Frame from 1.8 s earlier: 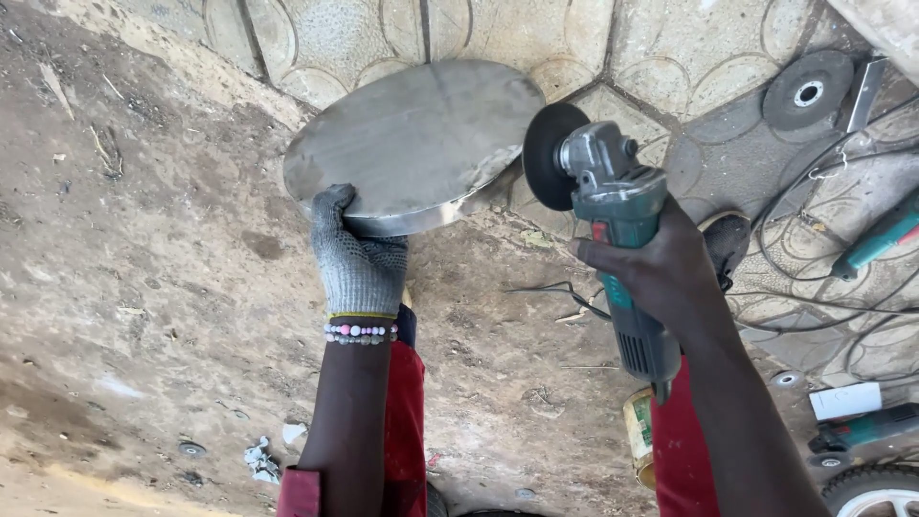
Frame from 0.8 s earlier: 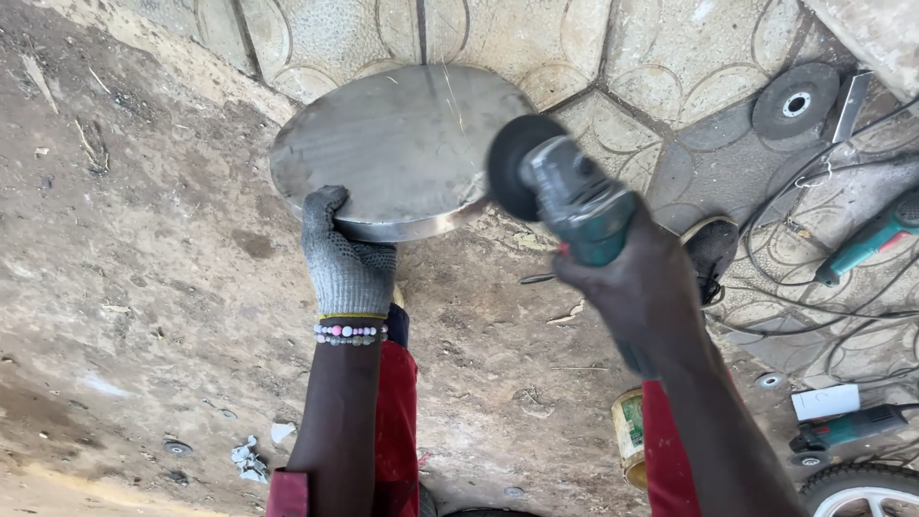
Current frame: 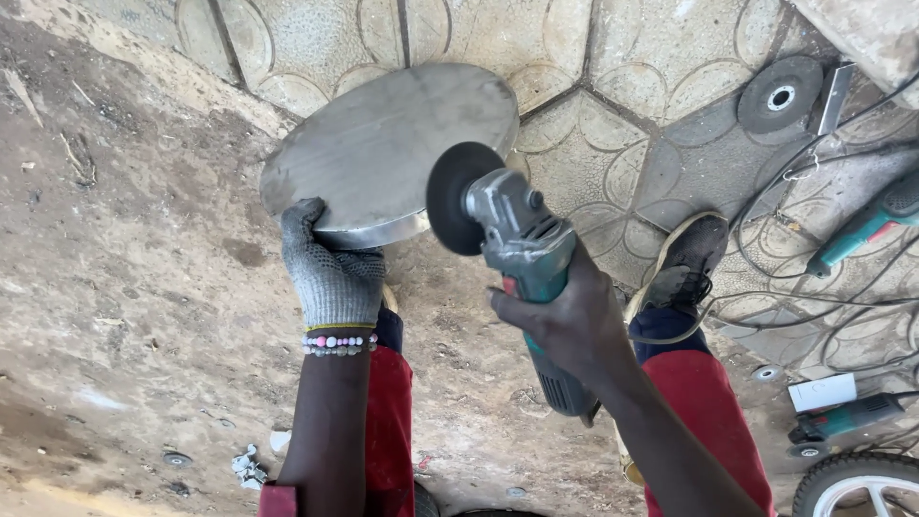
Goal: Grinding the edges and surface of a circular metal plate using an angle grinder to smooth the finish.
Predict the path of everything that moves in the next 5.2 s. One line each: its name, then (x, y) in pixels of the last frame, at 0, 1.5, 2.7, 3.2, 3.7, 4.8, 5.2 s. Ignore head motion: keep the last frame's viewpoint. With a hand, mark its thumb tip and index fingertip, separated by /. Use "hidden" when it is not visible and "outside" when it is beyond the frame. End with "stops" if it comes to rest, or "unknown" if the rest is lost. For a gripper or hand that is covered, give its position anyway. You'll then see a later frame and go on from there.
round metal plate: (389, 152) (403, 118) (411, 42) (413, 35) (414, 35) (366, 66) (359, 67)
teal angle grinder with black disc: (534, 273) (559, 276) (585, 198) (539, 225) (556, 247) (595, 270) (582, 192)
left hand: (315, 192)/(313, 188) (329, 150)/(319, 148) (336, 74)/(328, 80) (328, 56)/(320, 22) (282, 55)/(304, 30) (284, 70)/(294, 53) (289, 64)/(282, 50)
right hand: (487, 303)/(535, 253) (498, 307)/(550, 254) (542, 208)/(566, 170) (491, 251)/(533, 187) (509, 267)/(544, 204) (555, 284)/(582, 243) (536, 207)/(585, 149)

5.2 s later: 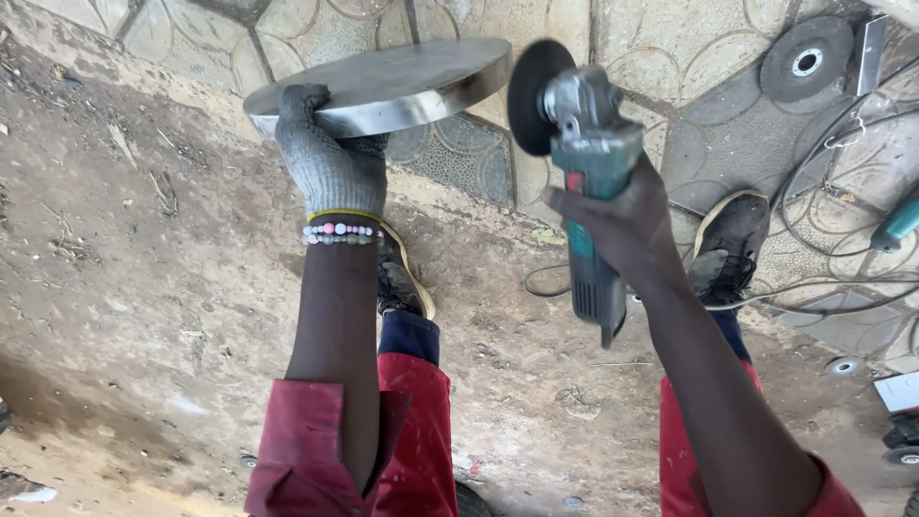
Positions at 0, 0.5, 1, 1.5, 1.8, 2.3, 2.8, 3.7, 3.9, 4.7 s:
teal angle grinder with black disc: (592, 178) (559, 141) (560, 136) (567, 131) (568, 130) (568, 128) (561, 124) (558, 133) (562, 133) (576, 135)
left hand: (320, 91)/(316, 80) (329, 82)/(325, 94) (326, 86)/(322, 91) (330, 89)/(324, 93) (329, 86)/(323, 90) (323, 82)/(319, 92) (329, 77)/(323, 73) (336, 70)/(333, 95) (342, 69)/(335, 77) (346, 73)/(339, 85)
right hand: (546, 195)/(594, 137) (513, 167)/(560, 126) (519, 161)/(559, 110) (526, 149)/(561, 110) (527, 146)/(568, 108) (526, 144)/(569, 105) (519, 147)/(559, 99) (517, 158)/(562, 107) (521, 155)/(568, 109) (531, 160)/(575, 114)

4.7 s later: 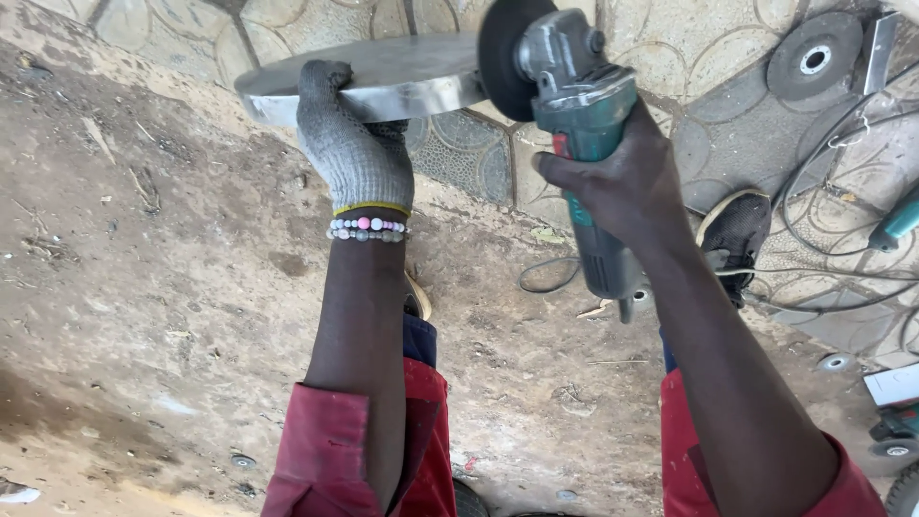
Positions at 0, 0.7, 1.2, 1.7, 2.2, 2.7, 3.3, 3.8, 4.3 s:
round metal plate: (379, 78) (376, 84) (374, 90) (374, 92) (373, 89) (371, 93) (372, 105) (375, 111) (375, 117)
teal angle grinder with black disc: (583, 135) (586, 160) (578, 168) (582, 162) (591, 153) (552, 168) (548, 194) (548, 198) (579, 224)
left hand: (340, 68)/(332, 80) (370, 93)/(359, 120) (353, 101)/(338, 100) (332, 101)/(327, 104) (311, 104)/(306, 96) (320, 107)/(306, 129) (326, 124)/(318, 127) (345, 141)/(338, 143) (349, 166)/(338, 169)
right hand: (537, 161)/(581, 112) (541, 188)/(574, 140) (537, 187)/(570, 146) (540, 179)/(574, 143) (550, 167)/(587, 129) (509, 200)/(547, 132) (514, 223)/(559, 175) (513, 232)/(565, 183) (545, 249)/(588, 203)

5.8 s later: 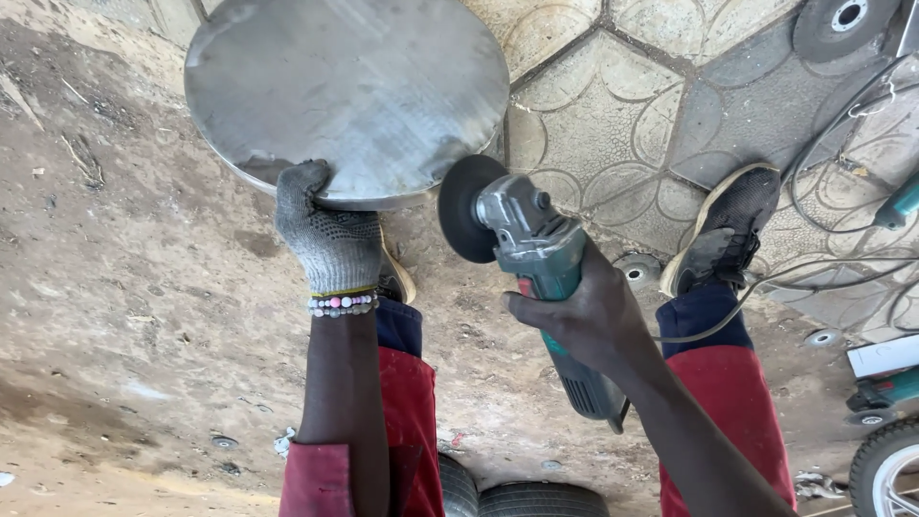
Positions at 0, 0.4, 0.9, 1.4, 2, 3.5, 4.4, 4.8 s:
round metal plate: (347, 89) (359, 53) (377, 18) (375, 14) (383, 20) (352, 75) (380, 74) (376, 80)
teal angle grinder with black disc: (546, 279) (548, 263) (566, 193) (588, 190) (551, 228) (608, 258) (598, 260) (586, 262)
left hand: (308, 176)/(305, 166) (353, 130)/(347, 127) (379, 114)/(367, 104) (370, 105)/(360, 98) (361, 100)/(348, 103) (288, 124)/(302, 137) (274, 124)/(299, 122) (270, 127)/(294, 124)
right hand: (511, 314)/(543, 259) (505, 296)/(542, 235) (522, 223)/(560, 165) (541, 202)/(574, 161) (503, 250)/(547, 202) (574, 259)/(606, 242) (566, 269)/(599, 243) (542, 281)/(577, 238)

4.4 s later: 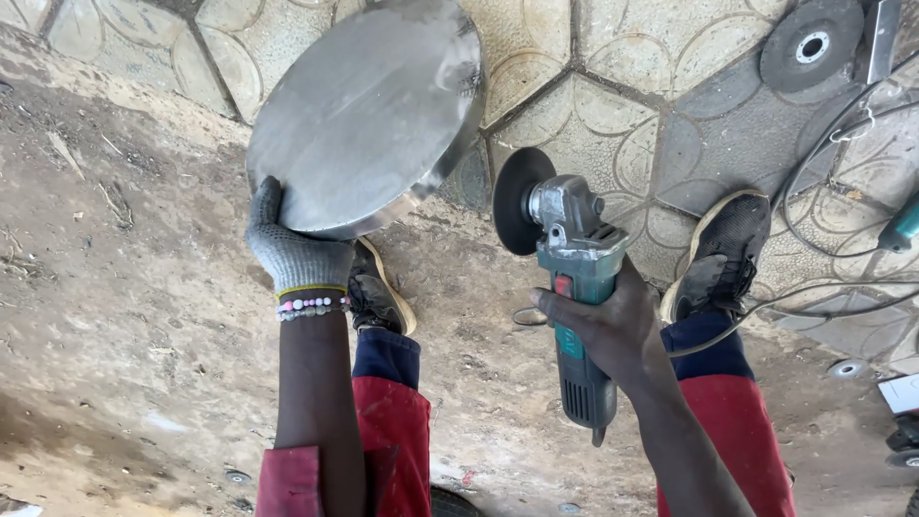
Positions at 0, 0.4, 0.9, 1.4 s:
teal angle grinder with black disc: (577, 284) (564, 286) (542, 285) (538, 283)
left hand: (267, 163)/(293, 161) (266, 167)/(291, 164) (277, 170)/(295, 162) (288, 186)/(287, 178)
right hand: (545, 293)/(579, 267) (520, 305)/(556, 263) (495, 310)/(536, 263) (503, 306)/(542, 257)

